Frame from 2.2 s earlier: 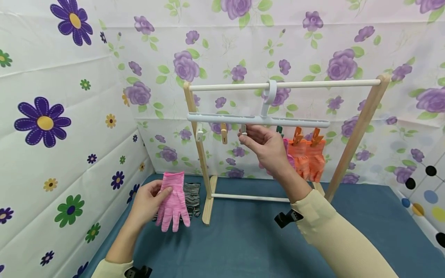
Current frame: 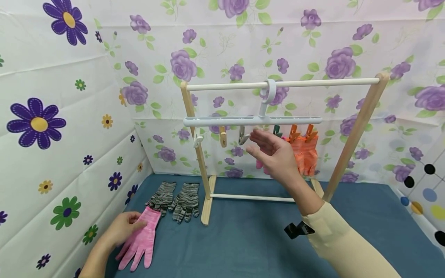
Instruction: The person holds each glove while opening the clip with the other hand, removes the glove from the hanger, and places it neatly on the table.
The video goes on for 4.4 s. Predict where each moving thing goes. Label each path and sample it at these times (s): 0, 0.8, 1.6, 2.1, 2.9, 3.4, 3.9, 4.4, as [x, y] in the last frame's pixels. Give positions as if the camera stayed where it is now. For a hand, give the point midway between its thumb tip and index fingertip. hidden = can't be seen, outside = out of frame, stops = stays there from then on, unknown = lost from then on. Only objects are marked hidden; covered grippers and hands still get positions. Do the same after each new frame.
left hand: [146, 219] [145, 223] [145, 211] [164, 200] [196, 189] [218, 182] [237, 169] [250, 158]
right hand: [247, 140] [257, 145] [271, 146] [280, 146] [290, 146] [293, 145] [291, 143] [287, 139]

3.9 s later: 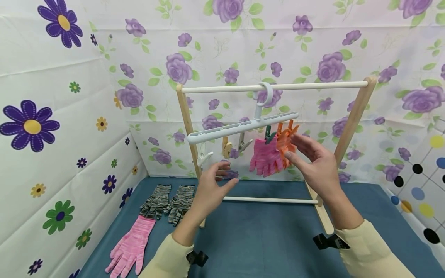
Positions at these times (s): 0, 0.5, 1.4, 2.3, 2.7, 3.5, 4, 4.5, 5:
pink knit glove: [266, 158] [266, 158] [269, 158] [271, 166] [273, 169] [275, 172] [277, 172] [281, 170] [281, 170]
pale blue clip hanger: [249, 125] [249, 125] [249, 125] [249, 126] [248, 126] [256, 126] [263, 126] [271, 125] [271, 125]
left hand: [232, 170] [245, 160] [262, 148] [262, 153] [264, 155] [267, 156] [270, 154] stops
right hand: [285, 144] [281, 141] [271, 136] [267, 135] [265, 134] [269, 136] [272, 136] [279, 134] [280, 134]

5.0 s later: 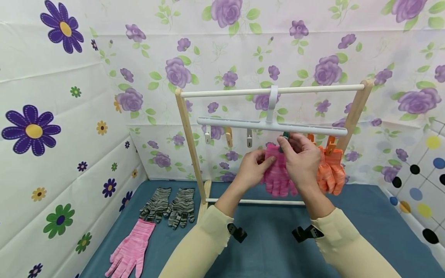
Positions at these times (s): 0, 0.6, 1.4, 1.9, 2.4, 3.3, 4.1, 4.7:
pink knit glove: [278, 171] [274, 175] [267, 181] [261, 184] [255, 187] [217, 200] [186, 216] [170, 234]
left hand: [271, 157] [267, 161] [259, 168] [253, 171] [248, 174] [211, 185] [184, 201] [172, 216]

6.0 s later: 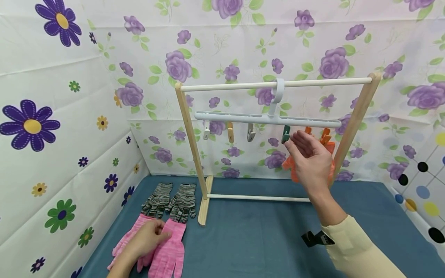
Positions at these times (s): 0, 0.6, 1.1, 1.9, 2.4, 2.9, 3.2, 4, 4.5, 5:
left hand: [168, 231] [167, 231] [166, 228] [173, 214] [188, 201] [207, 192] [220, 186] [254, 171] [273, 159] [283, 151]
right hand: [287, 137] [288, 141] [293, 145] [307, 150] [314, 153] [319, 154] [318, 153] [316, 147] [313, 142] [308, 139]

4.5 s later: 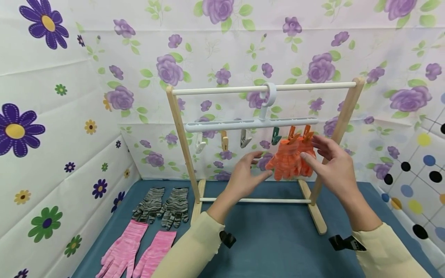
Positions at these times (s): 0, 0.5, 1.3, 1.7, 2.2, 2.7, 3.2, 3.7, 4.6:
orange knit glove: [286, 159] [286, 159] [292, 164] [294, 171] [295, 178] [295, 182] [301, 182] [305, 180] [299, 180]
pale blue clip hanger: [255, 124] [255, 124] [255, 124] [255, 124] [255, 125] [255, 125] [266, 125] [274, 124] [273, 124]
left hand: [264, 161] [274, 153] [283, 152] [285, 157] [286, 163] [286, 167] [294, 161] [298, 158] [293, 159]
right hand: [302, 144] [298, 141] [295, 141] [293, 142] [289, 141] [289, 142] [299, 139] [306, 137] [303, 138]

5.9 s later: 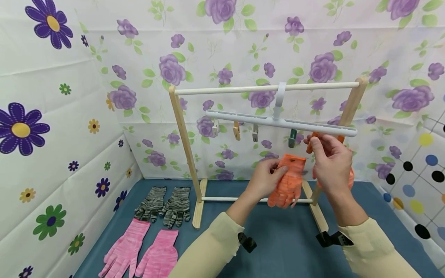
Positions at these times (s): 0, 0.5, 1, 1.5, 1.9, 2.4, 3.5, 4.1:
orange knit glove: [288, 181] [278, 185] [268, 188] [253, 194] [240, 198] [225, 208] [206, 251] [203, 253]
left hand: [284, 166] [273, 169] [264, 172] [249, 176] [236, 180] [223, 189] [203, 226] [198, 227]

